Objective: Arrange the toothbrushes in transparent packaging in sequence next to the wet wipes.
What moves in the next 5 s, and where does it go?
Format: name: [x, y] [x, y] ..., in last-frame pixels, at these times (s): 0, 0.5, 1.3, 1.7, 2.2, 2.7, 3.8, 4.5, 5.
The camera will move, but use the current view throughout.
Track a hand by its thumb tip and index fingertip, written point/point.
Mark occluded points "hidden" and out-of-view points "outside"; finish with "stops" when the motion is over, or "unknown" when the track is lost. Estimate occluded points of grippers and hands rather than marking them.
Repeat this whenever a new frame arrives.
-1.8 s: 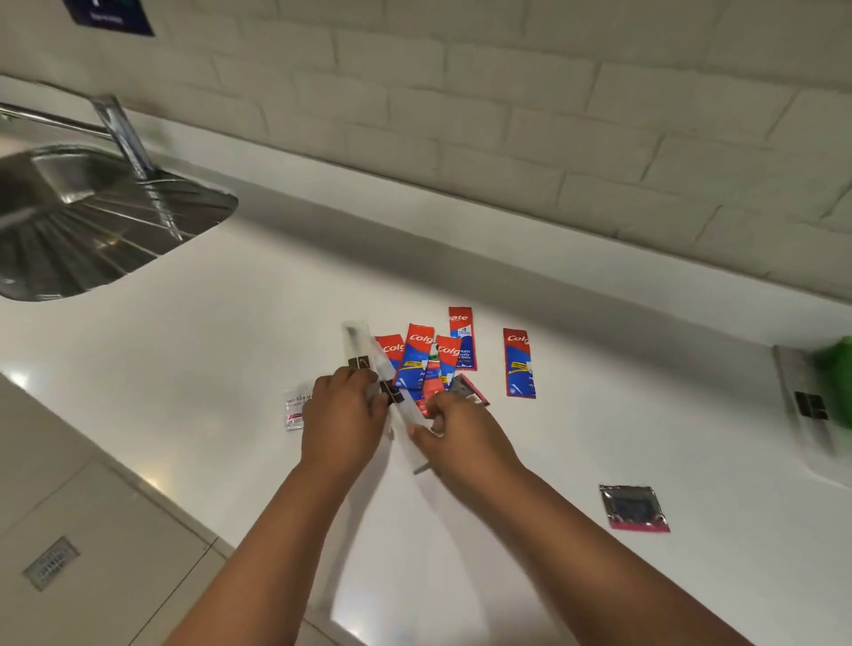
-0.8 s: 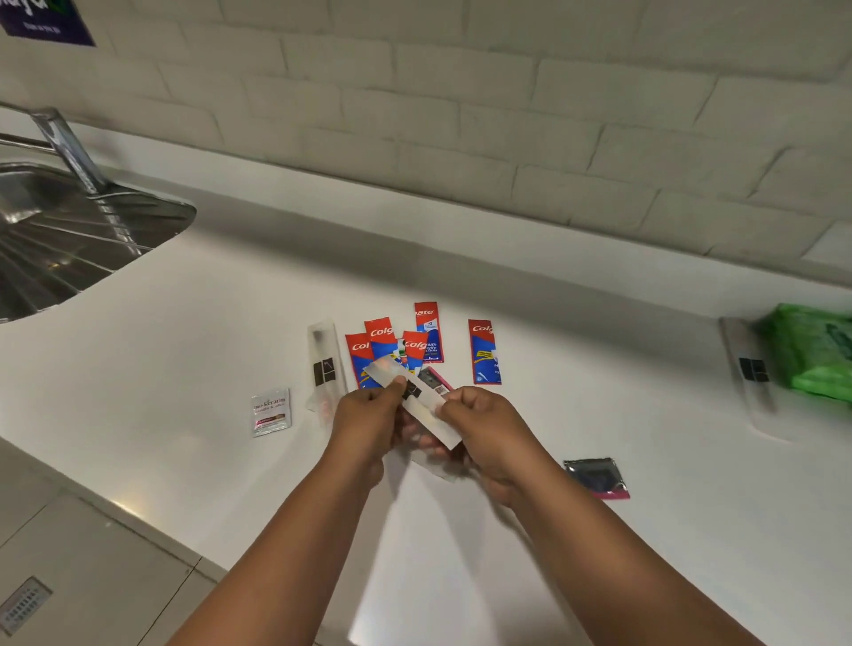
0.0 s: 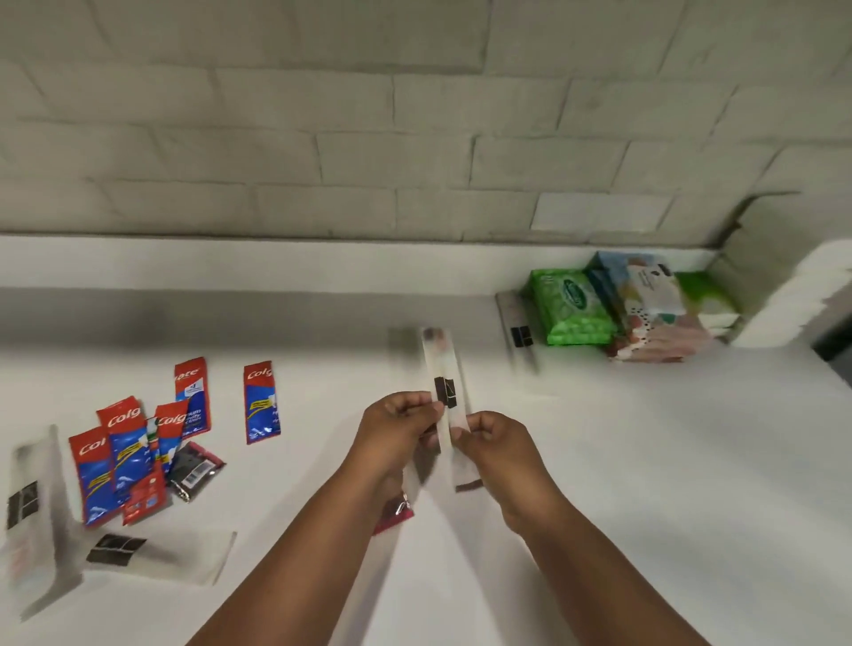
toothbrush in clear wrapper: [449, 404] [524, 347] [522, 337] stops
toothbrush in clear wrapper: [28, 517] [28, 517] [28, 517] [28, 517] [28, 517] [28, 517] [22, 518] [313, 387] [473, 360]
left hand: [443, 408]/[437, 405] [524, 354]/[519, 348] [518, 331]/[516, 335] [522, 335]/[521, 341] [482, 343]/[473, 347] [304, 377]/[303, 378] [17, 526]/outside [323, 422]/[315, 420] [482, 381]/[467, 372]
right hand: [453, 429]/[447, 435] [533, 369]/[531, 374] [535, 366]/[538, 354] [541, 368]/[541, 359] [537, 365]/[539, 354] [371, 388]/[374, 379] [11, 578]/[43, 568] [319, 442]/[333, 439] [518, 393]/[520, 375]

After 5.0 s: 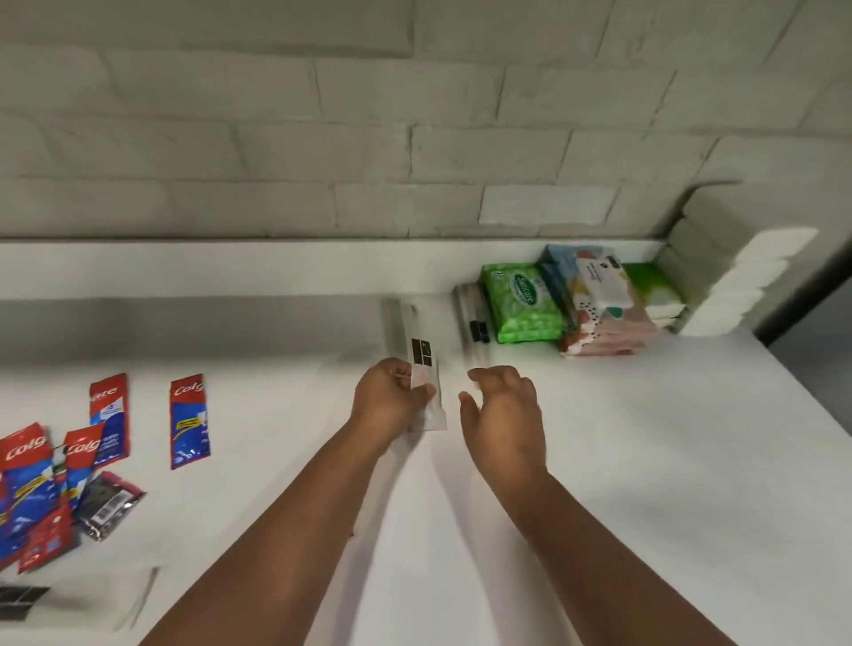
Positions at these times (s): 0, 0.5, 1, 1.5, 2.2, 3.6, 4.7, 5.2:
toothbrush in clear wrapper: [423, 362] [453, 341] [457, 339] [453, 339] [453, 339] [453, 339] hidden hidden
toothbrush in clear wrapper: [29, 602] [29, 602] [29, 602] [29, 602] [26, 574] [295, 432] [457, 338] [457, 337]
left hand: [432, 384]/[416, 375] [460, 363]/[451, 369] [464, 359]/[457, 351] [397, 364]/[382, 357] [60, 547]/[65, 535] [297, 443]/[282, 438] [465, 336]/[451, 333] [461, 344]/[455, 348]
right hand: [468, 396]/[471, 376] [481, 378]/[477, 357] [483, 375]/[481, 352] [426, 382]/[428, 358] [61, 596]/[84, 552] [295, 458]/[301, 468] [491, 365]/[484, 355] [492, 365]/[487, 356]

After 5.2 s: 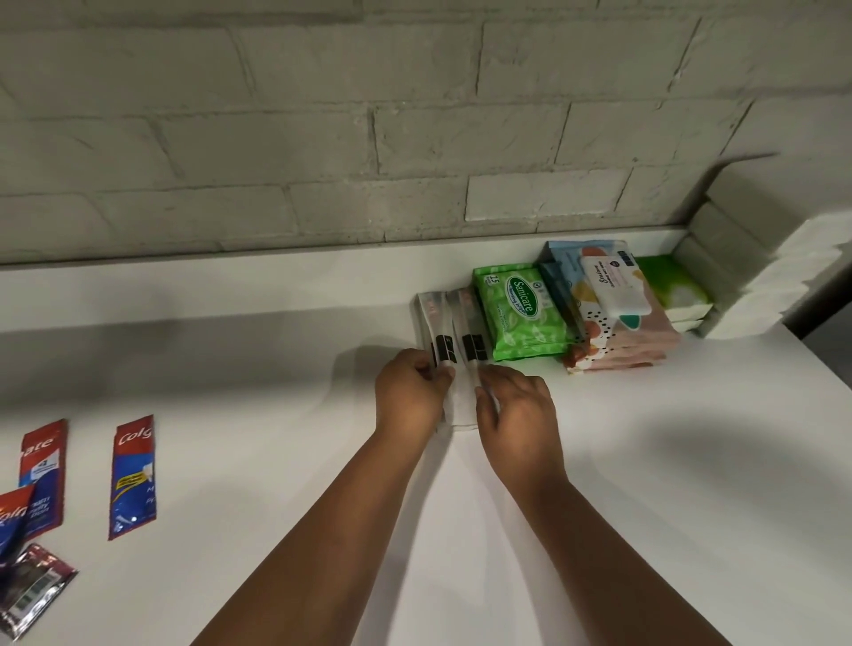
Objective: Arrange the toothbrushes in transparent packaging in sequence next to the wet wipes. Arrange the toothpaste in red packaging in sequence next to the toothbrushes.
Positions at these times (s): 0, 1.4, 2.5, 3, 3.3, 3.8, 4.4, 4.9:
red and blue Colgate sachet: [133, 477] [133, 477] [303, 399] [387, 346] [397, 328] [394, 331] [399, 338] [399, 338]
red and blue Colgate sachet: [44, 476] [44, 476] [44, 476] [44, 476] [44, 476] [44, 476] [44, 476] [89, 457]
left hand: [449, 366]/[441, 373] [98, 508]/[100, 495] [279, 432]/[294, 409] [360, 379]/[366, 362] [355, 369]/[359, 346] [310, 386]/[315, 375] outside outside
right hand: [486, 390]/[482, 377] [191, 505]/[203, 492] [309, 437]/[317, 424] [394, 404]/[387, 394] [400, 370]/[403, 360] [388, 381]/[389, 374] [44, 523]/[37, 490] [66, 509]/[74, 474]

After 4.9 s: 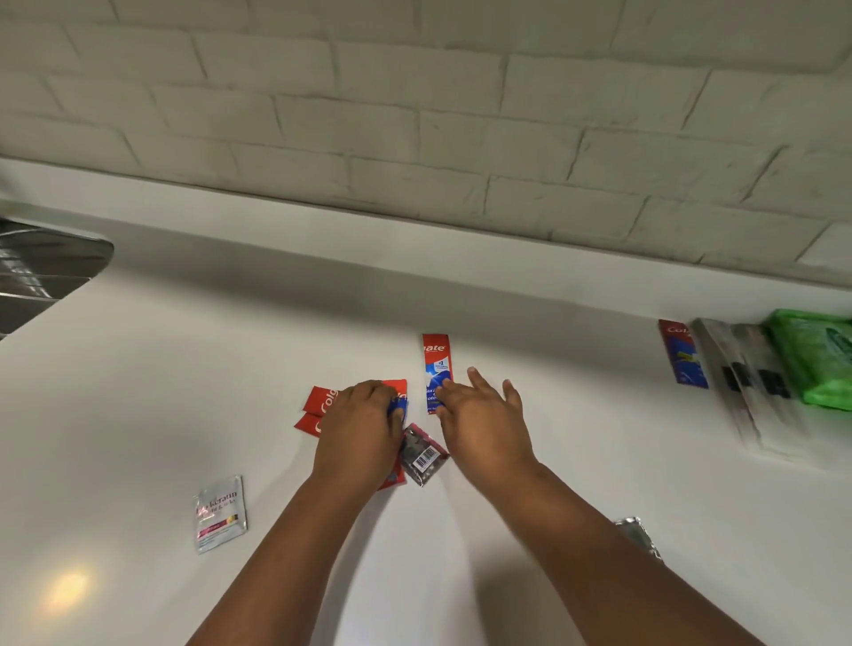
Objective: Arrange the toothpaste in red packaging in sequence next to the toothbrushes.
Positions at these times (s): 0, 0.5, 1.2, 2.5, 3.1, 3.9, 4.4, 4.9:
red and blue Colgate sachet: [438, 373] [528, 378] [625, 365] [656, 346] stops
red and blue Colgate sachet: [330, 401] [330, 401] [330, 401] [330, 401] [330, 401] [367, 396] [494, 384] [601, 394]
left hand: [395, 402]/[391, 389] [517, 377]/[523, 363] [625, 360]/[623, 342] [638, 359]/[623, 332] [410, 380]/[410, 366] [322, 386]/[313, 386] [495, 396]/[471, 356] [613, 412]/[610, 383]
right hand: [443, 405]/[436, 382] [540, 411]/[527, 391] [640, 411]/[639, 399] [647, 396]/[651, 385] [462, 414]/[456, 393] [395, 414]/[391, 382] [509, 412]/[512, 410] [627, 417]/[624, 404]

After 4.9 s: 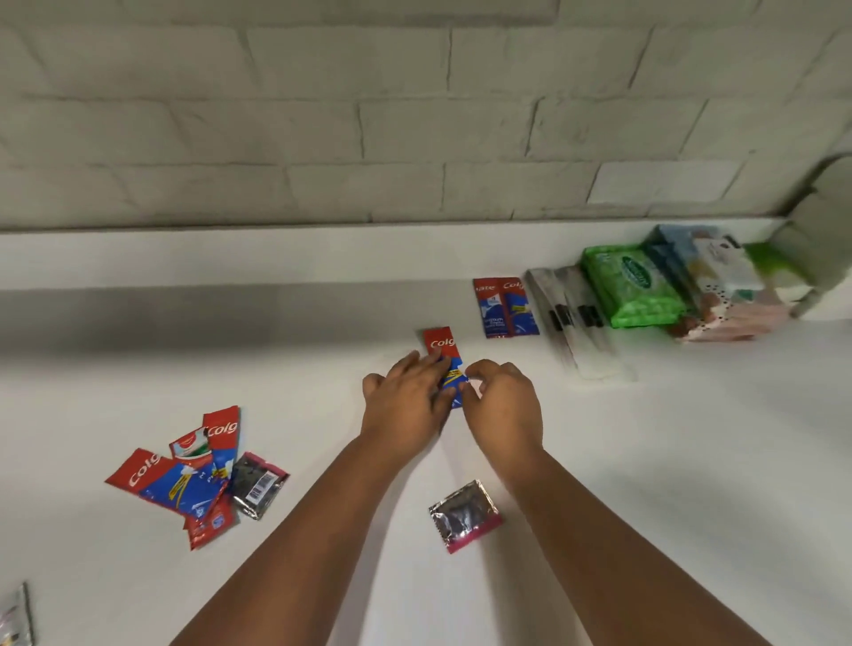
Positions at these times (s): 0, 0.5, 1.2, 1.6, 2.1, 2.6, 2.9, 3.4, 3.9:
red and blue Colgate sachet: [447, 365] [462, 317] [466, 304] stops
red and blue Colgate sachet: [166, 482] [166, 482] [166, 482] [166, 482] [166, 482] [181, 476] [180, 474] [205, 434] [398, 332]
left hand: [451, 382]/[449, 353] [471, 335]/[463, 308] [475, 323]/[468, 295] [469, 315]/[461, 288] [382, 361]/[375, 345] [172, 468]/[137, 481] [181, 475]/[141, 482] [188, 438]/[171, 450] [385, 342]/[390, 345]
right hand: [467, 382]/[466, 370] [490, 338]/[494, 323] [494, 331]/[496, 322] [493, 328]/[496, 315] [417, 368]/[412, 355] [206, 478]/[219, 450] [191, 495]/[204, 468] [236, 446]/[241, 452] [423, 362]/[420, 362]

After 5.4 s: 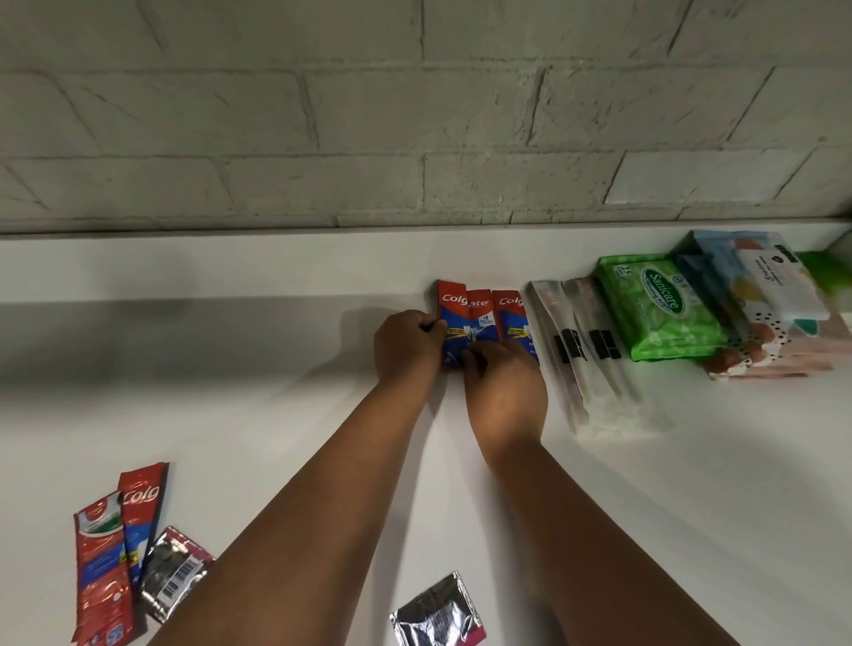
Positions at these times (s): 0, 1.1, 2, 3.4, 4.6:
Colgate sachet with red back: [102, 570] hidden [77, 594] [477, 333] [481, 325]
left hand: [440, 317]/[438, 319] [154, 433]/[161, 431] [29, 549]/[39, 609] [443, 338]/[451, 346] [445, 324]/[437, 317]
right hand: [474, 352]/[473, 353] [264, 451]/[272, 449] [71, 591]/[87, 593] [491, 336]/[487, 338] [499, 312]/[498, 315]

